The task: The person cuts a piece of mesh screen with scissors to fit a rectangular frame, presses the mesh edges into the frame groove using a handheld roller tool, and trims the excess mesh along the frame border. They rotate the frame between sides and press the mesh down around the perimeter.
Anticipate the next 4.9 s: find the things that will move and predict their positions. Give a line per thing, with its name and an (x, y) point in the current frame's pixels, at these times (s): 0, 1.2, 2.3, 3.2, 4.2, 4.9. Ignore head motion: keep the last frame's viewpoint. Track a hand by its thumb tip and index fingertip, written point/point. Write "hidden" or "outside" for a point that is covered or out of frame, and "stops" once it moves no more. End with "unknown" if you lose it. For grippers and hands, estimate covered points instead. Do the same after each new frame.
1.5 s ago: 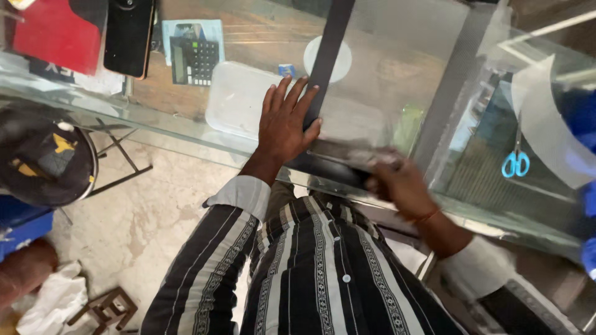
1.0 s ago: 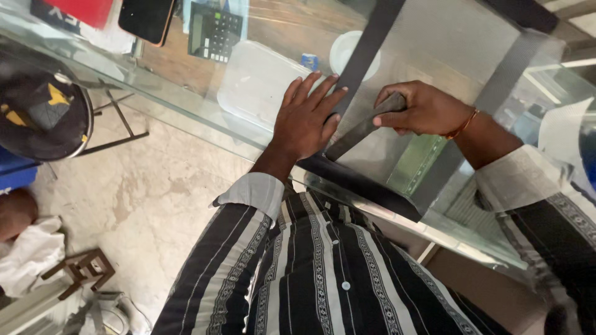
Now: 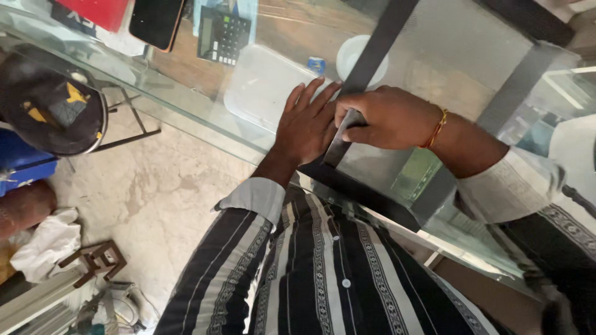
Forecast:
metal try square: (344, 133) (376, 172) (370, 179) (368, 180) (429, 180) (454, 201)
black frame with mesh screen: (440, 98) (429, 100) (428, 100) (432, 96) (417, 104) (392, 86)
left hand: (336, 124)/(341, 99) (344, 132)/(346, 94) (341, 128)/(345, 92) (340, 126)/(344, 89) (336, 133)/(340, 90) (290, 119)/(299, 94)
right hand: (350, 136)/(348, 119) (387, 176)/(388, 169) (378, 184)/(380, 179) (372, 187)/(377, 176) (452, 205)/(456, 191) (460, 216)/(474, 213)

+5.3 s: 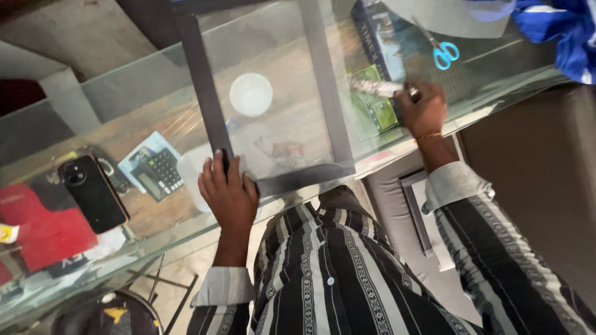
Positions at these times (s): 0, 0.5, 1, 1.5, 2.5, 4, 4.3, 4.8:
metal try square: (386, 89) (384, 103) stops
black frame with mesh screen: (264, 88) (263, 94) (255, 108) (255, 102) (248, 103) (262, 115) stops
blue-handled scissors: (440, 47) (440, 47) (440, 81) (453, 105) (387, 203) (404, 233) (406, 236) (404, 239)
left hand: (245, 175)/(236, 157) (295, 196)/(287, 173) (316, 185)/(300, 163) (336, 111)/(329, 76) (336, 156)/(335, 144) (340, 159)/(333, 158) (346, 163)/(335, 159) (350, 151)/(329, 151)
right hand: (396, 90)/(407, 81) (443, 67)/(447, 49) (443, 91)/(448, 84) (454, 116)/(458, 96) (388, 217)/(379, 199) (406, 242)/(395, 223) (406, 245)/(396, 226) (403, 247)/(394, 229)

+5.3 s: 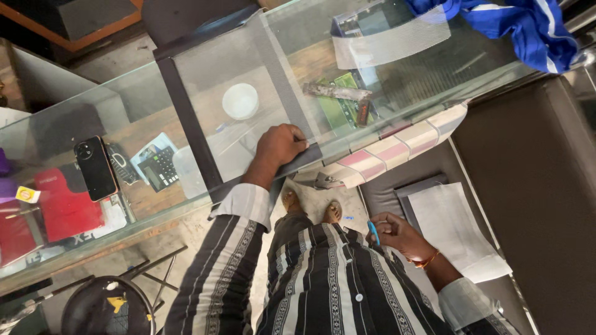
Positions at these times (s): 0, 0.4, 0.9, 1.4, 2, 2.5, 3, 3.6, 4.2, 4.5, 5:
blue-handled scissors: (371, 225) (346, 206) (333, 190) (339, 192) (336, 186) (335, 180) (336, 179) (336, 176) (329, 169) stops
right hand: (374, 236)/(370, 222) (348, 221)/(349, 213) (337, 203)/(337, 198) (339, 201)/(340, 199) (334, 197)/(339, 194) (334, 190)/(337, 187) (335, 187)/(338, 185) (338, 185)/(339, 183) (327, 179)/(333, 176) stops

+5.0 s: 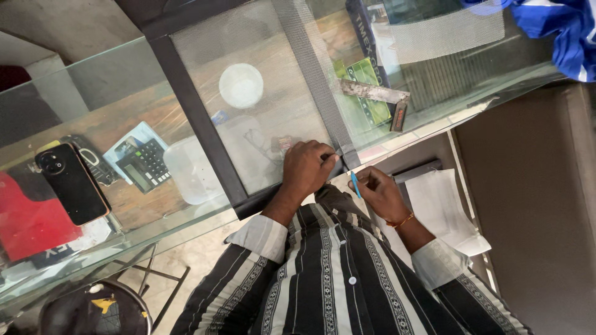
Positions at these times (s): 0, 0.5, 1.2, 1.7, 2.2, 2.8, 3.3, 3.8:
blue-handled scissors: (352, 174) (351, 174) (350, 173) (350, 172) (350, 169) (352, 167) (349, 163) (366, 199)
left hand: (336, 158)/(333, 155) (337, 159)/(332, 156) (336, 158)/(332, 156) (336, 159)/(333, 157) (336, 159)/(333, 156) (336, 160)/(333, 157) (333, 159)/(331, 157) (331, 147)/(330, 139)
right hand: (352, 184)/(357, 183) (353, 184)/(352, 186) (349, 184)/(351, 185) (348, 182)/(353, 184) (349, 177)/(353, 180) (349, 176)/(358, 176) (348, 174)/(360, 174) (369, 210)/(370, 207)

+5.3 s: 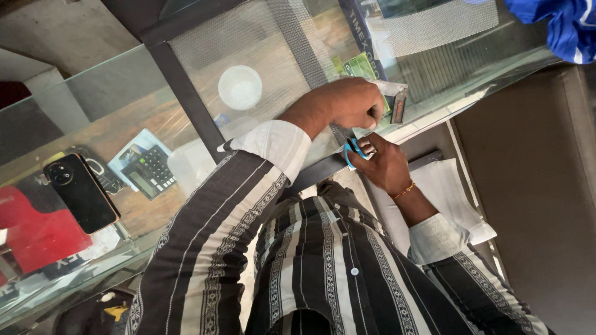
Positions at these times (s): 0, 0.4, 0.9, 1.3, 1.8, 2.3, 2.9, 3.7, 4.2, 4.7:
blue-handled scissors: (349, 146) (350, 144) (351, 142) (348, 133) (339, 121) (337, 107) (335, 107) (334, 100) (332, 94) (322, 75)
left hand: (368, 128)/(371, 123) (371, 119)/(374, 115) (376, 104)/(378, 97) (377, 100)/(378, 95) (373, 103)/(376, 96) (386, 124)/(385, 111) (392, 117)/(391, 109) (395, 116)/(393, 108) (399, 114)/(400, 102) (398, 114)/(397, 103)
right hand: (349, 155)/(363, 147) (350, 153)/(362, 147) (354, 151)/(364, 146) (349, 143)/(362, 135) (339, 130)/(353, 122) (355, 133)/(359, 115) (331, 125)/(334, 117) (335, 113)/(345, 108) (332, 110)/(342, 103) (318, 83)/(335, 78)

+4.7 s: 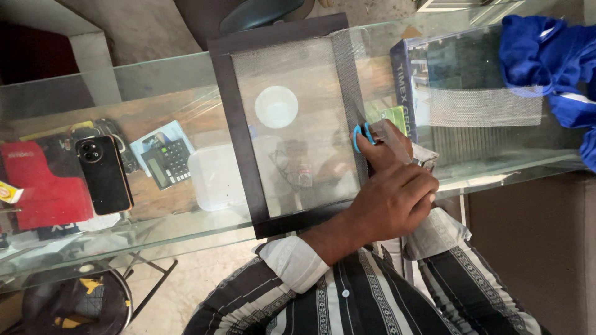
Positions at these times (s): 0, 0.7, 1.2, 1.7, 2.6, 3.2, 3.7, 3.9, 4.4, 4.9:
blue-handled scissors: (360, 126) (361, 125) (356, 105) (354, 99) (350, 84) (350, 81) (351, 77) (347, 70) (346, 67) (342, 57)
narrow strip of mesh: (394, 141) (395, 140) (392, 122) (391, 117) (387, 100) (390, 101) (391, 97) (385, 89) (385, 88) (380, 77)
left hand: (430, 196)/(433, 186) (429, 196)/(431, 186) (437, 192)/(440, 183) (439, 190)/(440, 181) (443, 185)/(446, 173) (442, 187)/(443, 176) (443, 184)/(445, 172) (445, 184)/(445, 176) stops
right hand: (355, 132)/(372, 131) (359, 134)/(369, 132) (352, 113)/(367, 114) (353, 108)/(367, 111) (347, 92)/(363, 95) (348, 90)/(362, 96) (351, 90)/(367, 93) (346, 80)/(361, 83) (346, 76)/(360, 81) (342, 68)/(357, 71)

